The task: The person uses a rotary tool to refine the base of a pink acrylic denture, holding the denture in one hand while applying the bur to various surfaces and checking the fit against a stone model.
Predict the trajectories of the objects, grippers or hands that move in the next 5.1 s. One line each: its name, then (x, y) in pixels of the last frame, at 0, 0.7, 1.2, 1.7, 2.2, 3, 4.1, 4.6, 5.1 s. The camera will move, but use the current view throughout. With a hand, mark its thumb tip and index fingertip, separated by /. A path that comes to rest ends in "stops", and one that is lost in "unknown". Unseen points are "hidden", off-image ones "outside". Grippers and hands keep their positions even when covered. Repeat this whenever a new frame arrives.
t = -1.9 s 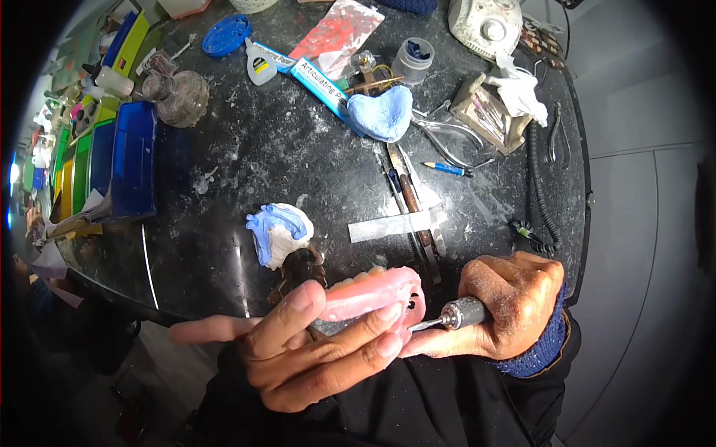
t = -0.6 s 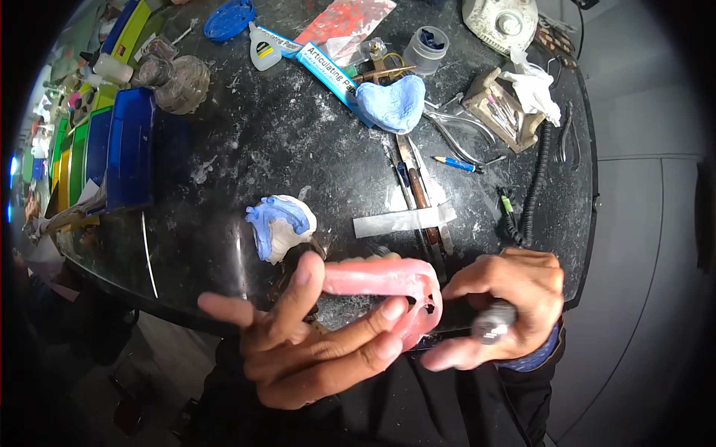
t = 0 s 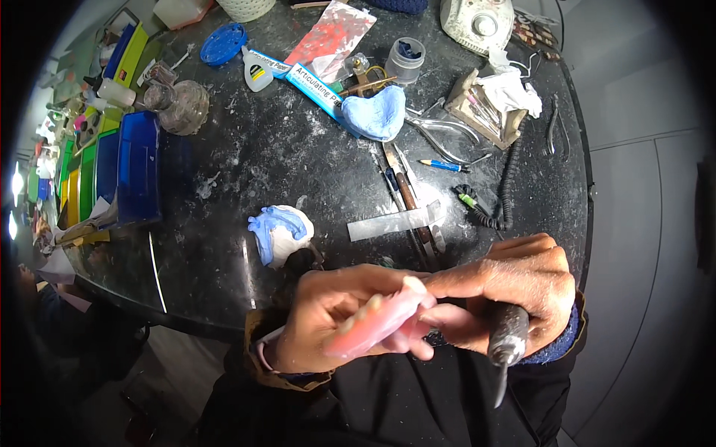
pink acrylic denture: (386, 318) (376, 327) (362, 319) (352, 317) (353, 317) (353, 313) (435, 308) (427, 279) (393, 288)
rotary handpiece with bur: (509, 333) (464, 292) (448, 289) (435, 290) (438, 290) (441, 284) (513, 330) (489, 296) (465, 310)
blue and white stone model on metal articulator: (281, 235) (281, 235) (281, 235) (281, 235) (281, 235) (281, 235) (281, 235) (281, 233) (370, 263)
left hand: (391, 315)/(415, 280) (389, 313)/(380, 278) (389, 330)/(364, 273) (381, 307)/(349, 276) (382, 308)/(347, 282) (385, 303)/(353, 272) (408, 341)/(401, 331) (286, 249)/(258, 211) (387, 278)/(364, 226)
right hand: (431, 319)/(432, 286) (415, 302)/(497, 268) (404, 281)/(494, 270) (390, 283)/(489, 285) (399, 276)/(493, 289) (412, 278)/(488, 270) (450, 293)/(446, 280) (431, 263)/(442, 232) (417, 271)/(420, 243)

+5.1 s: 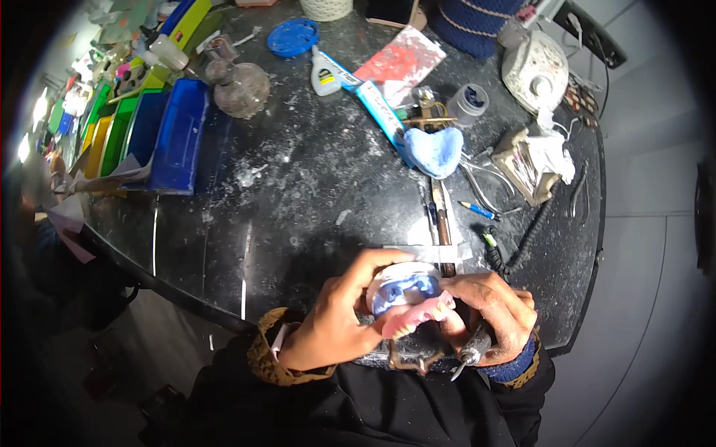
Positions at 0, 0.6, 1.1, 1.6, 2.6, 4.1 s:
pink acrylic denture: (420, 315) (428, 318) (423, 339) (418, 331) (420, 331) (410, 337)
rotary handpiece with bur: (478, 344) (498, 337) (496, 330) (491, 326) (494, 327) (493, 317)
blue and white stone model on metal articulator: (403, 288) (428, 295) (426, 316) (420, 307) (419, 307) (404, 314)
left hand: (413, 305)/(402, 254) (426, 327)/(429, 277) (422, 346)/(435, 288) (414, 341)/(421, 293) (417, 343)/(418, 284) (423, 340)/(419, 290)
right hand: (443, 304)/(452, 280) (438, 326)/(458, 286) (429, 359)/(446, 286) (430, 352)/(443, 280) (436, 344)/(449, 277) (434, 353)/(437, 294)

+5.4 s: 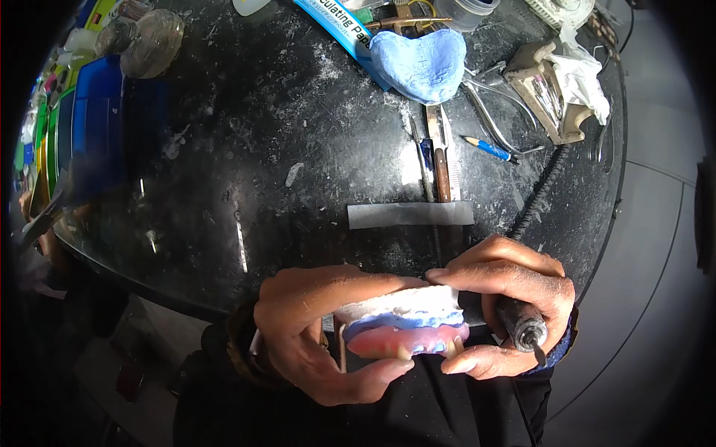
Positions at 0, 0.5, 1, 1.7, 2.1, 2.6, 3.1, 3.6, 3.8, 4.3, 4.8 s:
pink acrylic denture: (405, 341) (406, 347) (411, 353) (412, 324) (404, 307) (396, 242) stops
rotary handpiece with bur: (522, 324) (524, 327) (526, 323) (537, 346) (487, 331) (522, 216) (556, 150) (577, 89) stops
blue and white stone model on metal articulator: (401, 312) (400, 316) (398, 326) (390, 306) (394, 286) (262, 246) (270, 298) (302, 304) (309, 325) (355, 366) (346, 361)
small dark blue piece of articulating paper: (426, 153) (426, 153) (426, 153) (426, 153) (426, 153) (426, 153) (426, 153) (394, 247) (377, 292) (333, 391) (333, 374)
left hand: (399, 353)/(408, 277) (404, 359)/(411, 275) (408, 373)/(410, 281) (418, 352)/(412, 255) (383, 265)/(398, 249) (202, 218)/(245, 186) (253, 324)/(270, 251) (231, 275)/(290, 252) (244, 303)/(299, 273) (332, 375)/(366, 306) (348, 362)/(370, 318)
right hand: (435, 386)/(444, 275) (440, 388)/(440, 276) (456, 390)/(436, 283) (436, 339)/(448, 283) (435, 303)/(447, 272) (492, 226)/(531, 175) (496, 54)/(556, 5) (441, 152)/(452, 137) (450, 149)/(454, 141) (355, 365)/(355, 351) (361, 354)/(356, 340)

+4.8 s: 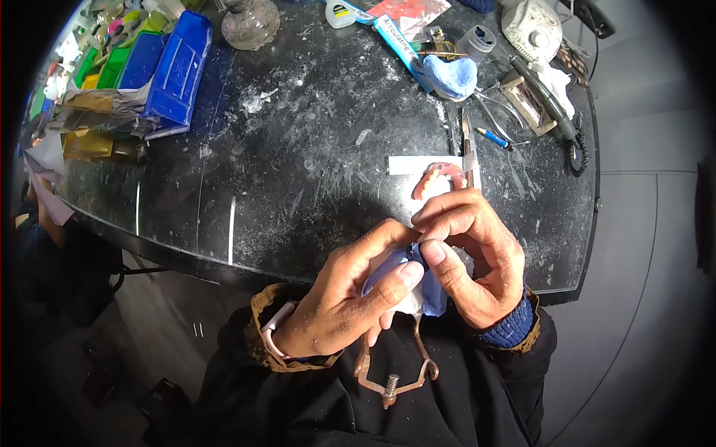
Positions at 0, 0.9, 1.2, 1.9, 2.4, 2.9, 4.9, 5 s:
pink acrylic denture: (441, 177) (441, 177) (441, 177) (441, 177) (441, 177) (441, 177) (459, 203) (449, 296)
blue and white stone model on metal articulator: (405, 282) (403, 273) (405, 275) (407, 285) (401, 283) (405, 285) (388, 279) (387, 278)
small dark blue piece of articulating paper: (415, 253) (408, 261) (415, 277) (414, 276) (402, 280) (406, 278) (387, 281) (387, 280)
left hand: (414, 268)/(423, 241) (402, 259)/(412, 243) (387, 251)/(399, 238) (406, 282)/(402, 261) (400, 290)/(400, 259) (401, 280)/(395, 261) (393, 285)/(384, 261) (400, 289)/(387, 260)
right hand: (430, 248)/(426, 232) (422, 270)/(425, 249) (421, 276)/(419, 254) (422, 292)/(427, 255) (417, 294)/(423, 270) (409, 308)/(423, 277) (471, 206)/(481, 193) (447, 276)/(465, 255)

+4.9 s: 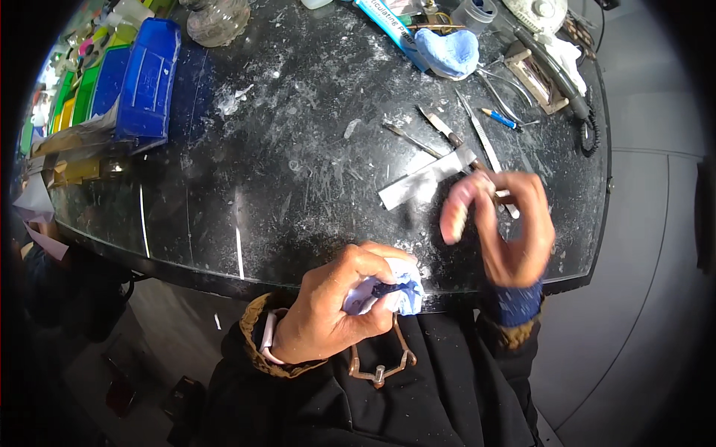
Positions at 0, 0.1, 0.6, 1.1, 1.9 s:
pink acrylic denture: (465, 201) (453, 316) (409, 316) (407, 309) (431, 336)
blue and white stone model on metal articulator: (389, 288) (389, 287) (396, 291) (400, 288) (421, 317)
small dark blue piece of articulating paper: (388, 289) (389, 288) (398, 302) hidden hidden
left hand: (395, 294)/(384, 269) (403, 297)/(387, 268) (400, 316)/(401, 285) (398, 331)/(404, 283) (430, 355)/(423, 291)
right hand: (479, 200)/(490, 186) (453, 283)/(473, 262) (413, 312)/(452, 306) (418, 307)/(454, 318) (440, 365)/(432, 274)

